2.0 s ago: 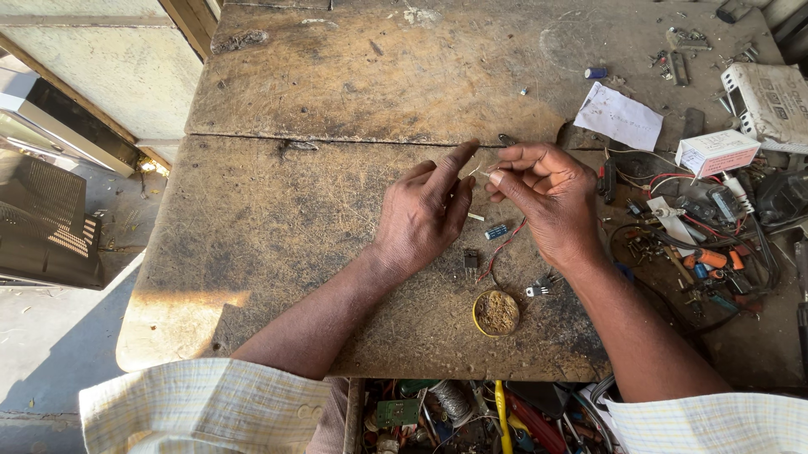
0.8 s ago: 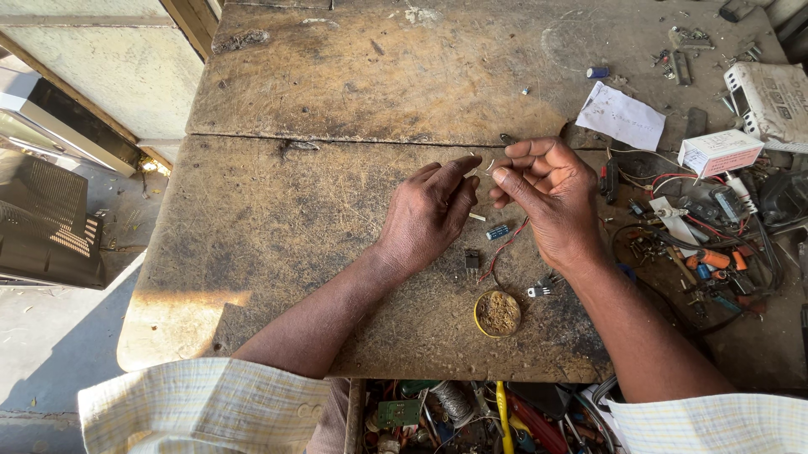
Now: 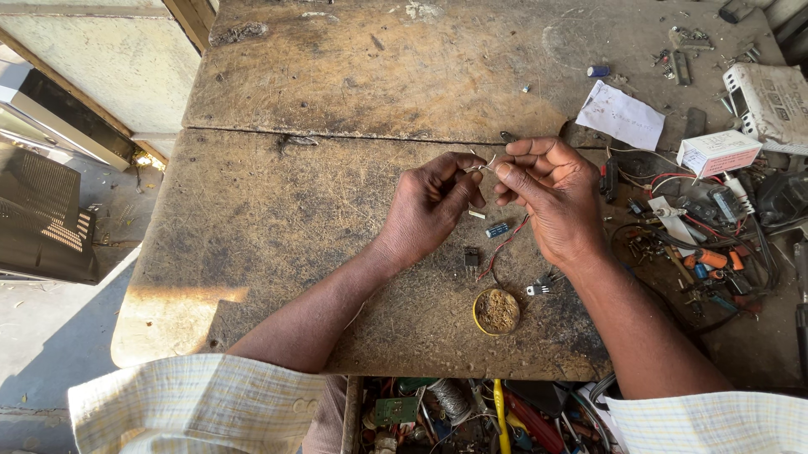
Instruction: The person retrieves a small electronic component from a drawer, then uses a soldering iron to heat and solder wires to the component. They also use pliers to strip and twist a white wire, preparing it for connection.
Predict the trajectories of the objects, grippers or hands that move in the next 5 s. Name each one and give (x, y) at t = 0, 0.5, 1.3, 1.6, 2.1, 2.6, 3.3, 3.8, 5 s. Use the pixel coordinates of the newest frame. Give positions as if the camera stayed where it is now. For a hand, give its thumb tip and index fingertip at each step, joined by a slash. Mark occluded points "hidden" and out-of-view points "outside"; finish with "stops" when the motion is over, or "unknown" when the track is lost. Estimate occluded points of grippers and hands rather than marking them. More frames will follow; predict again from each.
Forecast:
thin white wire: (476, 170) (478, 174) (477, 172) (476, 174) (476, 173) (481, 170) (480, 167) (368, 305) (382, 273)
right hand: (505, 169)/(510, 153) (510, 177)/(519, 137) (502, 172)/(515, 144) (503, 174)/(515, 142) (503, 171)/(514, 143) (504, 171)/(505, 150) (500, 176)/(501, 166) (495, 186)/(492, 180) (496, 186)/(494, 173)

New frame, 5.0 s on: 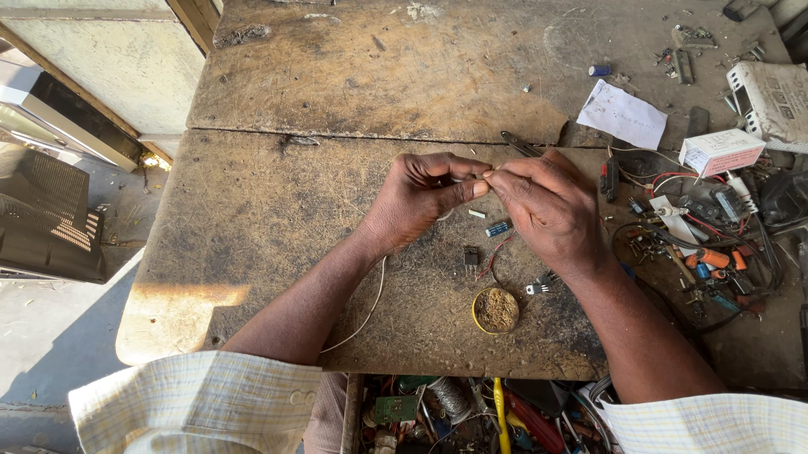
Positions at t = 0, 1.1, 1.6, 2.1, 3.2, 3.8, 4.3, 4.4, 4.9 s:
thin white wire: (383, 271) (382, 263) (379, 272) (377, 282) (329, 227) (330, 197) (330, 174) (312, 195) (307, 176)
left hand: (484, 190)/(491, 173) (468, 182)/(479, 179) (468, 193)/(468, 187) (473, 191)/(471, 185) (439, 154)/(443, 179) (456, 187)/(456, 185) (455, 171)/(433, 169) (459, 177)/(439, 168) (455, 180)/(443, 179)
right hand: (496, 185)/(494, 172) (491, 177)/(490, 173) (487, 185)/(485, 179) (488, 176)/(489, 172) (494, 187)/(497, 185) (483, 191)/(488, 183) stops

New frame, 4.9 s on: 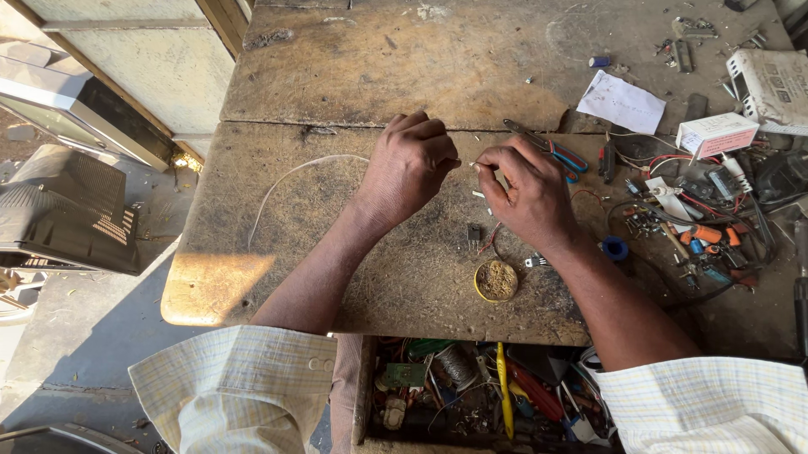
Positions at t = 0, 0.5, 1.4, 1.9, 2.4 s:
thin white wire: (326, 158) (314, 236) (470, 163) stops
left hand: (459, 161)/(448, 159) (460, 175)/(464, 164) (466, 174)/(462, 159) (472, 173)/(477, 161) (470, 167)/(478, 131)

